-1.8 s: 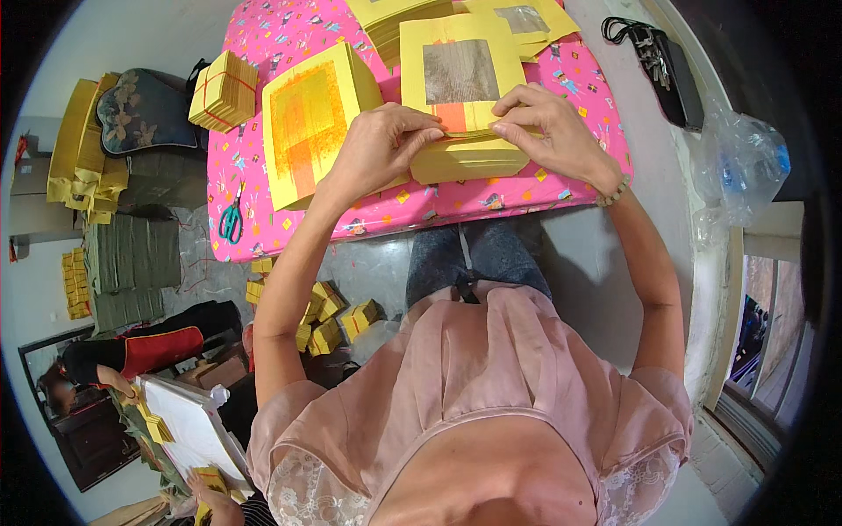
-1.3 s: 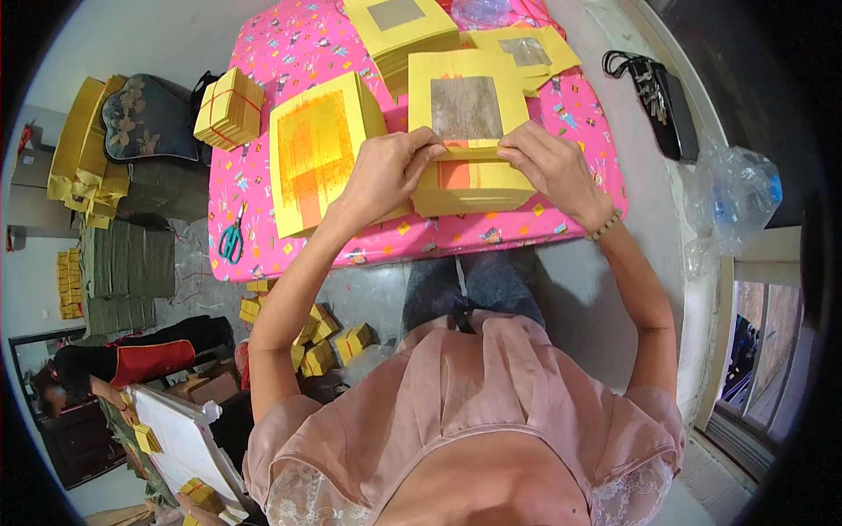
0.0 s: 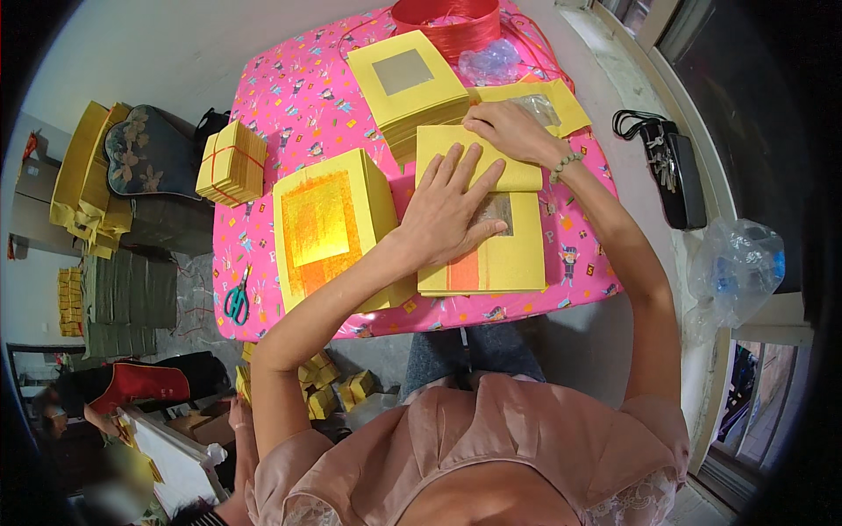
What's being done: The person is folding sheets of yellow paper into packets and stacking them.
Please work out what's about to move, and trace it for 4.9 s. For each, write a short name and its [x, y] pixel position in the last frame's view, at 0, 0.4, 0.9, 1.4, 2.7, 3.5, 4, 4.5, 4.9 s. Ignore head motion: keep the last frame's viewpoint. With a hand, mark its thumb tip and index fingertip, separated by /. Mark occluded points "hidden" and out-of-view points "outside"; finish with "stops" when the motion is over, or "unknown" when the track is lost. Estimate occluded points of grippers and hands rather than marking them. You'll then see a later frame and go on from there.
yellow paper sheet with silver foil square: [480, 158] [480, 159] [480, 158] [485, 163] [577, 167] [566, 259] [580, 281] stops
yellow paper sheet with silver foil square: [489, 243] [489, 243] [489, 243] [489, 243] [489, 243] [475, 197] stops
right hand: [468, 124]/[472, 122] [466, 123]/[471, 122] [504, 215]/[501, 172] [502, 229]/[501, 172] [610, 172]/[597, 157] [568, 233]/[575, 207] [510, 280]/[515, 264] [513, 263]/[514, 258] [512, 267]/[512, 257]

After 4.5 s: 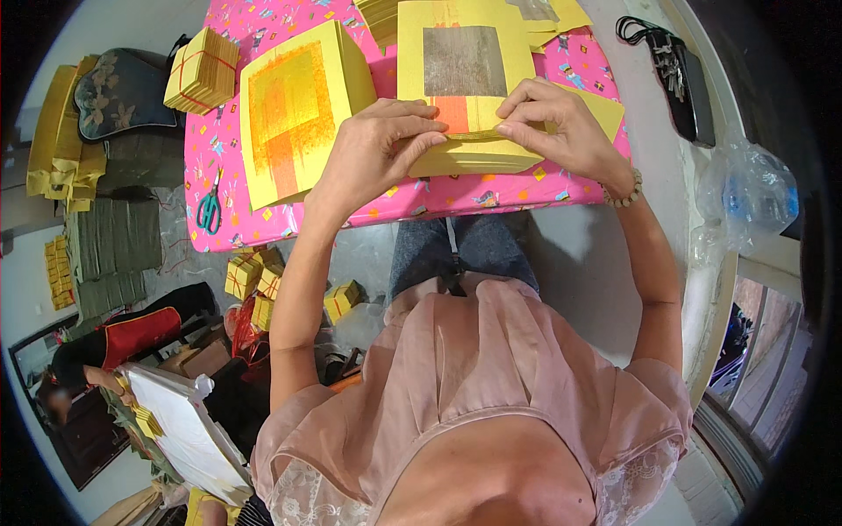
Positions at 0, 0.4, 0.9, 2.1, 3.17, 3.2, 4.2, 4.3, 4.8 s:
yellow paper sheet with silver foil square: [466, 68] [468, 64] [471, 29] [467, 20] [474, 18] [474, 19] [477, 10] [509, 6] [632, 106]
left hand: [436, 137]/[435, 125] [433, 128]/[432, 118] [444, 96]/[447, 46] [494, 90]/[475, 28] [481, 99]/[462, 30] [475, 98]/[457, 30] [420, 32]/[438, 5] [427, 23]/outside [567, 98]/[606, 64]
right hand: [508, 132]/[509, 129] [507, 135]/[507, 127] [507, 54]/[506, 44] [460, 5]/[464, 5] [502, 101]/[493, 51] [503, 101]/[493, 52] [493, 40]/[495, 18] [520, 8]/outside [634, 99]/[613, 87]

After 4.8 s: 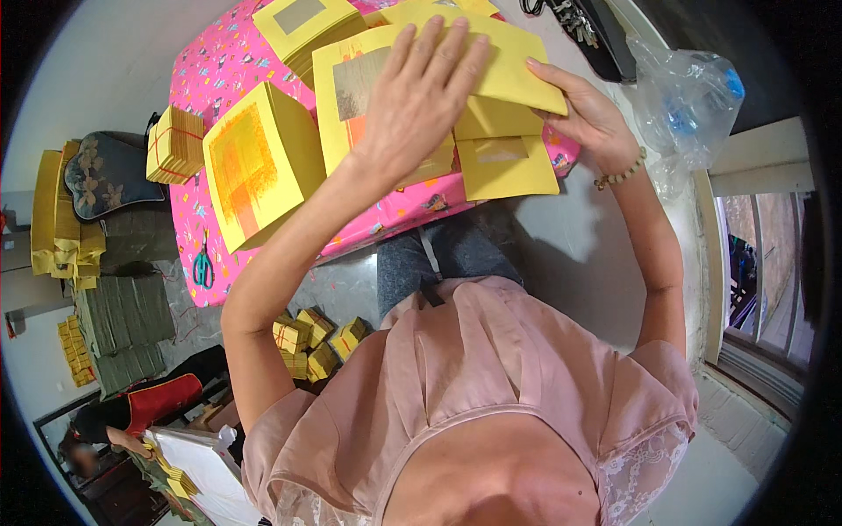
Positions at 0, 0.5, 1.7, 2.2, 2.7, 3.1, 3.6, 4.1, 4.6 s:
yellow paper sheet with silver foil square: [505, 145] [505, 145] [496, 105] hidden hidden hidden hidden hidden hidden
yellow paper sheet with silver foil square: [500, 63] [529, 66] [507, 32] [494, 105] [492, 106] [492, 108] [489, 109] [481, 100] [484, 90]
left hand: [458, 84]/[479, 39] [504, 257]/[514, 226] [519, 167]/[501, 129] [516, 169]/[497, 132] [509, 164]/[496, 124] [510, 168]/[497, 131] [512, 170]/[495, 131] [523, 179]/[512, 140] [385, 177]/[378, 146]
right hand: [531, 61]/[512, 60] [570, 88]/[552, 83] [539, 41]/[536, 29] [519, 108]/[524, 102] [519, 109]/[529, 96] [520, 111]/[532, 91] [507, 127]/[513, 93] [484, 92]/[472, 72] [436, 152]/[425, 129]

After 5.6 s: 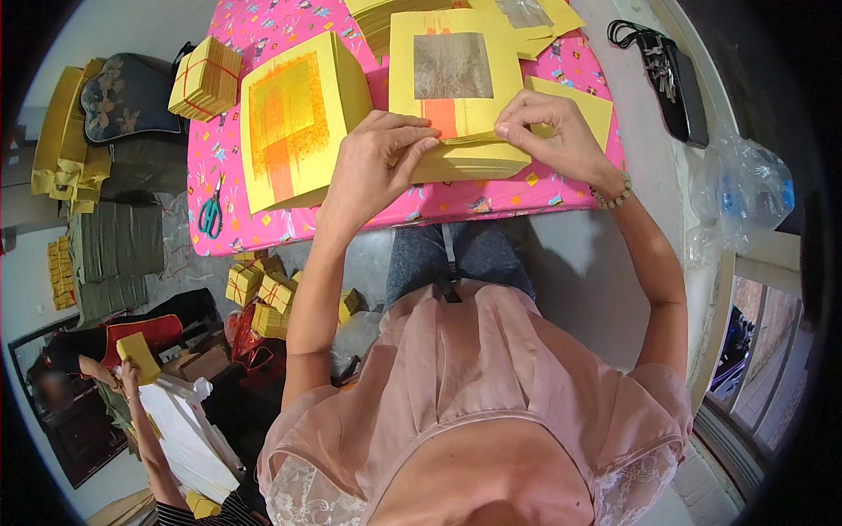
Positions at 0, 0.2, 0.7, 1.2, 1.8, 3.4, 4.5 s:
yellow paper sheet with silver foil square: [454, 75] [454, 76] [454, 73] [457, 49] [457, 47] [448, 35] [451, 19]
left hand: [428, 142]/[431, 131] [428, 142]/[430, 133] [428, 134]/[425, 128] [442, 91]/[442, 46] [491, 99]/[477, 36] [480, 114]/[461, 33] [422, 39]/[435, 7]
right hand: [500, 132]/[501, 133] [502, 133]/[502, 134] [504, 132]/[502, 129] [504, 60]/[510, 51] [481, 19]/[494, 11] [483, 102]/[466, 62] [478, 52]/[486, 31]

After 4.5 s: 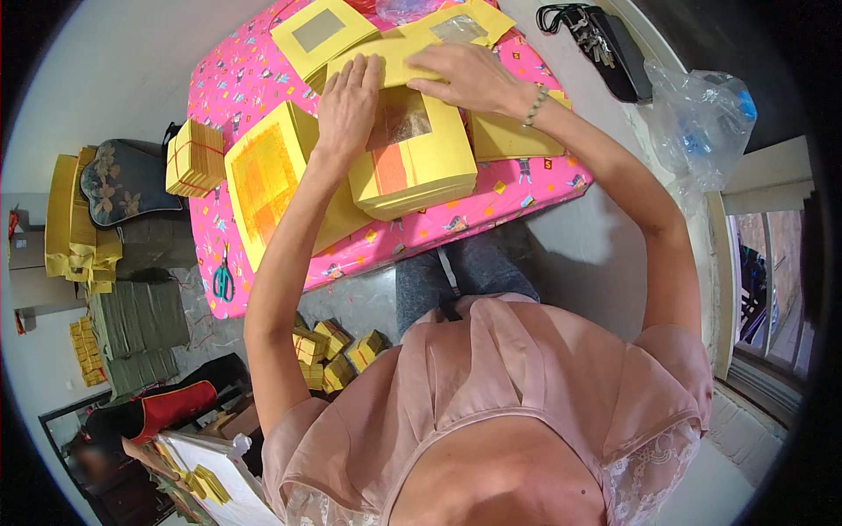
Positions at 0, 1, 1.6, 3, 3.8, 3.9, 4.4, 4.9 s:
yellow paper sheet with silver foil square: [387, 62] [515, 124] [515, 126] [512, 124] [507, 107] stops
yellow paper sheet with silver foil square: [408, 137] [408, 137] [408, 137] [408, 137] [382, 127] [381, 125] [380, 122] [376, 113]
left hand: [366, 87]/[370, 56] [539, 187]/[520, 150] [532, 199]/[511, 158] [537, 205]/[527, 158] [390, 194]/[387, 170] [389, 192]/[386, 170] [387, 187]/[389, 173] [380, 170]/[379, 161]
right hand: [414, 86]/[418, 64] [546, 130]/[540, 120] [543, 131]/[551, 125] [538, 121]/[536, 97] [450, 168]/[455, 160] [452, 163]/[452, 159] [450, 161]/[453, 160] [450, 140]/[455, 133]

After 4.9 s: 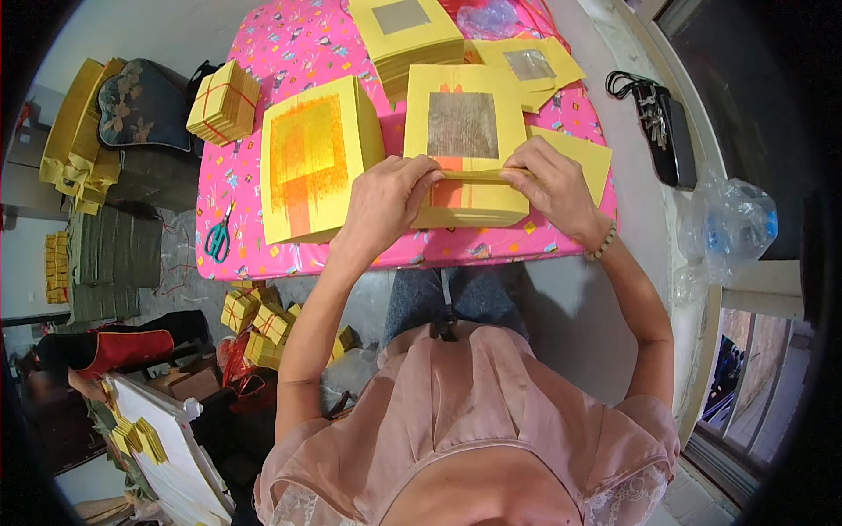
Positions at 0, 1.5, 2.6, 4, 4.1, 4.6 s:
yellow paper sheet with silver foil square: [463, 125] [468, 99] [465, 96] [547, 91] [557, 99] [556, 162]
left hand: [431, 179]/[432, 169] [493, 148]/[481, 92] [487, 163]/[468, 91] [516, 106]/[542, 71] [532, 118]/[563, 84] [555, 235]/[551, 193]
right hand: [509, 172]/[515, 167] [463, 71]/[465, 70] [491, 163]/[483, 112] [589, 98]/[568, 96] [598, 111]/[580, 106] [590, 171]/[586, 160]

